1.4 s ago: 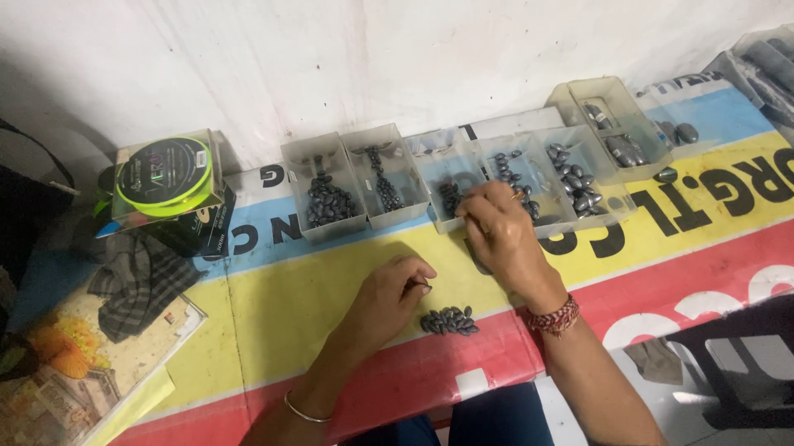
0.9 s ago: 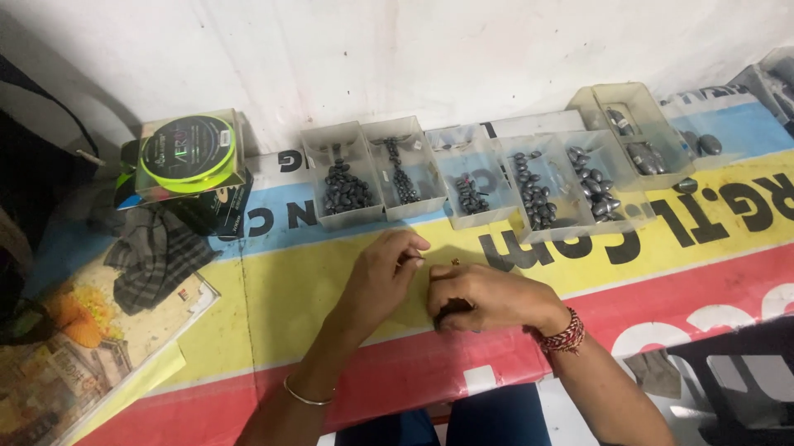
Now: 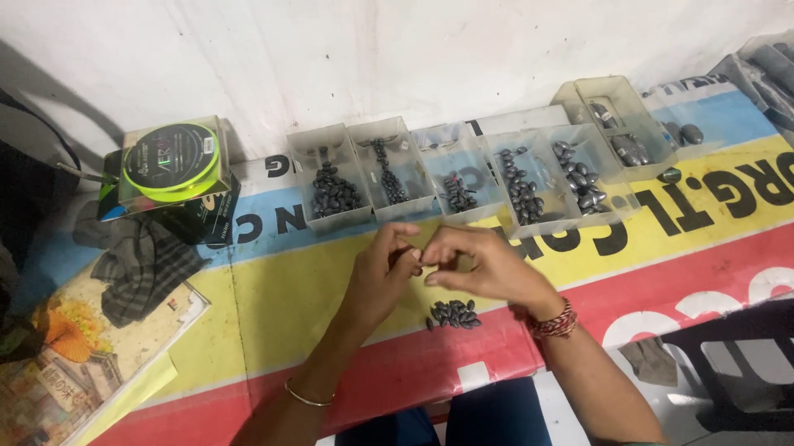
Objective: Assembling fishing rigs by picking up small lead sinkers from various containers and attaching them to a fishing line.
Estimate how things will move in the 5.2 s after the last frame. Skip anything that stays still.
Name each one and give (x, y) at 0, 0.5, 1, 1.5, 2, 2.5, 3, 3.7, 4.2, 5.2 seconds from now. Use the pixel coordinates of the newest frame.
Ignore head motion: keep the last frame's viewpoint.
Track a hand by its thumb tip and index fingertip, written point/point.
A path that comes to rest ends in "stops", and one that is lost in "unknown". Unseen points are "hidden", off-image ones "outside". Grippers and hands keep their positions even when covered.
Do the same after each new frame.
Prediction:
thin metal pin: (418, 264) (422, 266) (426, 268) (430, 270) (427, 261) (426, 262) (419, 256) (434, 278) (429, 280) hidden
small oval lead sinker: (418, 270) (470, 197) hidden hidden hidden hidden hidden hidden hidden hidden
left hand: (412, 252)/(416, 234) (439, 297)/(443, 275) (430, 289)/(430, 286) (428, 266)/(430, 266) (436, 272)/(429, 254) (421, 256)/(425, 251) (410, 249)/(419, 246) (433, 271)/(437, 267) (425, 269)/(430, 267) (422, 290)/(426, 279)
right hand: (433, 274)/(423, 262) (469, 203)/(469, 192) (448, 261)/(441, 254) (435, 276)/(431, 263) (441, 266)/(438, 258) (475, 201)/(473, 191) (434, 303)/(428, 301) (477, 188)/(481, 180) (454, 313)/(441, 306) (460, 202)/(468, 197)

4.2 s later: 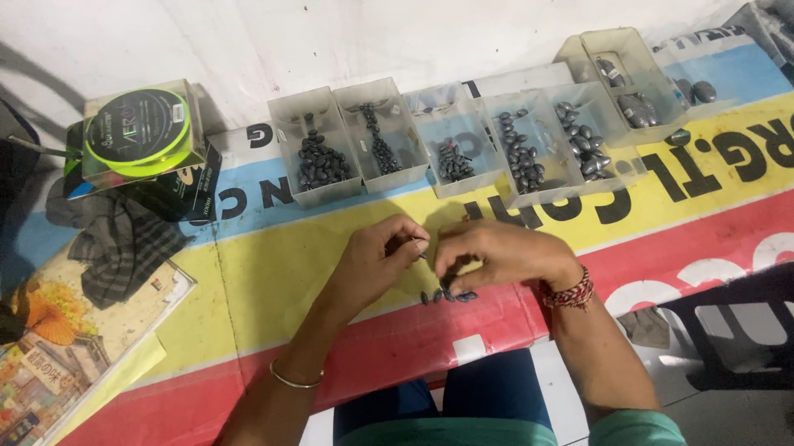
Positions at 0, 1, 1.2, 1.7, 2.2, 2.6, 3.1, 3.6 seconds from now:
thin metal pin: (424, 255) hidden hidden hidden (407, 237) hidden hidden hidden
small oval lead sinker: (424, 297) (424, 297) (424, 297) (424, 298) (436, 244) hidden hidden hidden
left hand: (420, 244)/(426, 241) (418, 265)/(422, 253) (423, 278)/(424, 266) (401, 244)/(404, 245) (406, 239)/(410, 238) (423, 265)/(425, 264) (420, 231)/(419, 243) (459, 266)/(465, 256)
right hand: (451, 288)/(437, 281) (457, 172)/(465, 165) (463, 153)/(472, 146) (429, 292)/(426, 294) (449, 248)/(434, 246) (478, 149)/(485, 148) (428, 249)/(427, 234) (443, 213)/(439, 205)

